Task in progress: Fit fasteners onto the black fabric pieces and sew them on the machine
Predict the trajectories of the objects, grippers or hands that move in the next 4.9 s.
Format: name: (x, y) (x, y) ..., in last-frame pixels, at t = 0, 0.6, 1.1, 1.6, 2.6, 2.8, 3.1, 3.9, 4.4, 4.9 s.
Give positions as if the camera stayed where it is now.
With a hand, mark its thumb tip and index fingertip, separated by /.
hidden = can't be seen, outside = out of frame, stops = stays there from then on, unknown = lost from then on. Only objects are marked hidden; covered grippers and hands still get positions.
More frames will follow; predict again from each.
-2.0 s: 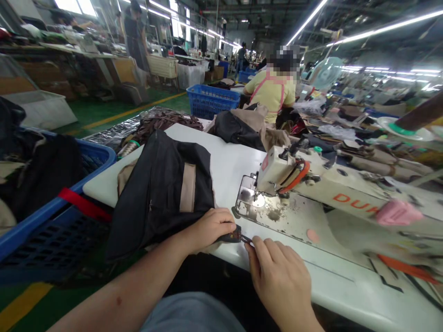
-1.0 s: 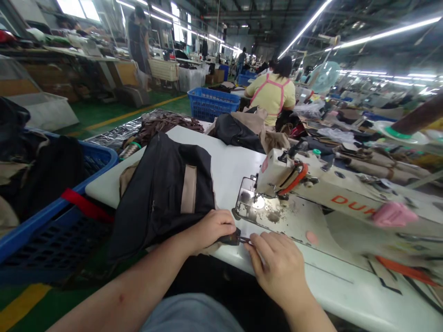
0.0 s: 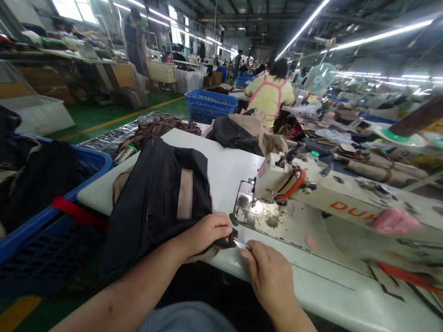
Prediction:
right hand: (247, 249)/(248, 246) (251, 248)/(249, 252) (250, 249)/(252, 248) (248, 247)/(250, 253) (246, 250)/(249, 244) (246, 251)/(249, 248) (248, 247)/(248, 259) (249, 243)/(253, 247) (248, 245)/(251, 249) (246, 242)/(251, 253)

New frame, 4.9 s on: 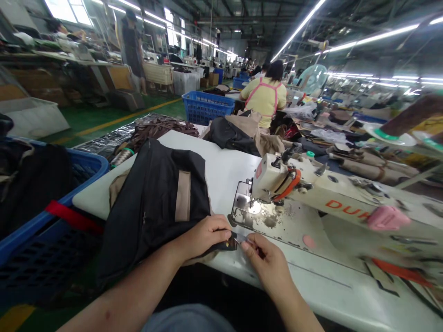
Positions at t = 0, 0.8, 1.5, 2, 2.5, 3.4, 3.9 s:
black fabric bag piece with tan strip and lining: (163, 202) (164, 202) (163, 202) (164, 203) (163, 204) (163, 207) (168, 215)
pink thread snips: (248, 243) (245, 240) (242, 242) (254, 244) (245, 243) (245, 234) (241, 227)
left hand: (233, 232)/(230, 242) (232, 230)/(229, 240) (232, 231)/(229, 240) (232, 231)/(228, 241) (231, 238)/(229, 245) (217, 229)/(222, 225) (221, 233)/(225, 229)
right hand: (244, 242)/(249, 254) (245, 244)/(247, 240) (243, 243)/(246, 256) (243, 240)/(243, 244) (232, 243)/(241, 253) (228, 235)/(228, 225) (226, 226)/(225, 235)

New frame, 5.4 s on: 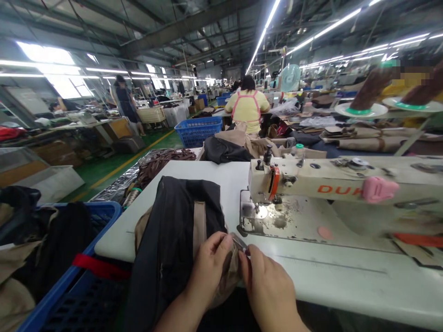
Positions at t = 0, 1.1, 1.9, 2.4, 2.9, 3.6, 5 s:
pink thread snips: (244, 249) (245, 243) (248, 247) (246, 244) (249, 244) (277, 226) (249, 250)
left hand: (232, 236)/(235, 246) (231, 232)/(236, 246) (233, 233)/(239, 248) (240, 244)/(243, 240) (241, 241)/(247, 245) (233, 231)/(238, 234) (238, 248)/(241, 244)
right hand: (244, 254)/(247, 252) (244, 247)/(251, 263) (247, 254)/(250, 256) (247, 243)/(253, 260) (244, 245)/(249, 257) (279, 231)/(277, 248) (242, 253)/(244, 267)

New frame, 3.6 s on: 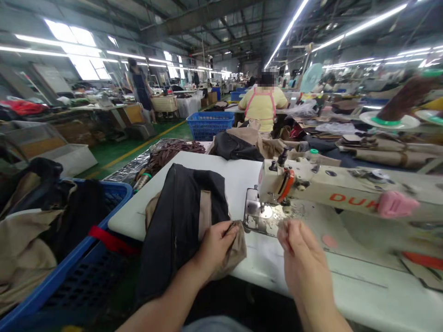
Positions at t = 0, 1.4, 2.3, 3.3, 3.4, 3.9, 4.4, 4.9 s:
pink thread snips: (284, 231) (254, 249) (263, 250) (260, 255) (260, 250) (259, 242) (256, 242) (275, 245)
left hand: (237, 229)/(241, 233) (241, 246)/(244, 242) (236, 233)/(234, 231) (235, 233)/(232, 231) (236, 235)/(233, 233) (238, 239)/(239, 237) stops
right hand: (287, 236)/(282, 251) (246, 251)/(247, 264) (248, 243)/(244, 240) (244, 254)/(244, 261) (247, 243)/(243, 241) (247, 238)/(246, 246) (247, 239)/(246, 242) (263, 236)/(263, 248)

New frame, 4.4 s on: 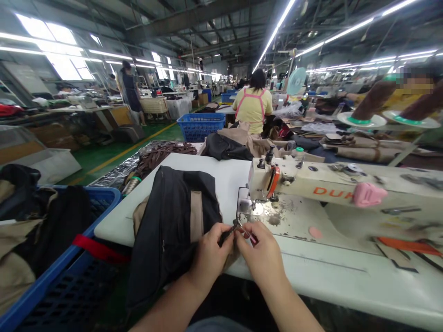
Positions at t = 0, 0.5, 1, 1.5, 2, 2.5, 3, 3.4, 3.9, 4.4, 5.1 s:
black fabric bag piece with tan strip and lining: (178, 226) (178, 226) (178, 227) (180, 228) (182, 230) (182, 232) (180, 244) (188, 239) (188, 229) (188, 226) (178, 237)
pink thread snips: (249, 235) (267, 236) (272, 244) (312, 248) stops
left hand: (231, 233)/(232, 231) (231, 233)/(232, 231) (229, 235)/(229, 232) (230, 234)/(229, 232) (237, 267)/(248, 253) (233, 282)/(251, 256) (225, 250)/(248, 242) (247, 251)/(250, 238) (255, 232)/(257, 228) (253, 228)/(250, 229) (243, 238)/(243, 237)
right hand: (240, 232)/(239, 235) (254, 228)/(255, 239) (270, 242)/(265, 239) (243, 263)/(234, 239) (244, 276)/(244, 251) (250, 264)/(247, 264) (249, 264)/(246, 258) (260, 243)/(255, 240) (258, 236)/(254, 232) (256, 238)/(258, 233) (259, 247)/(261, 241)

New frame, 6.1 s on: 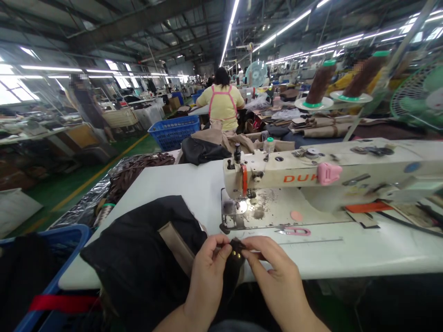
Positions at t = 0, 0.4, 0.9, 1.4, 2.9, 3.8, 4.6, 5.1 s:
right hand: (248, 249)/(242, 245) (256, 258)/(243, 250) (251, 252)/(245, 244) (251, 251)/(243, 247) (250, 252)/(248, 260) (251, 252)/(251, 257) (250, 250)/(249, 253) (251, 249)/(247, 258)

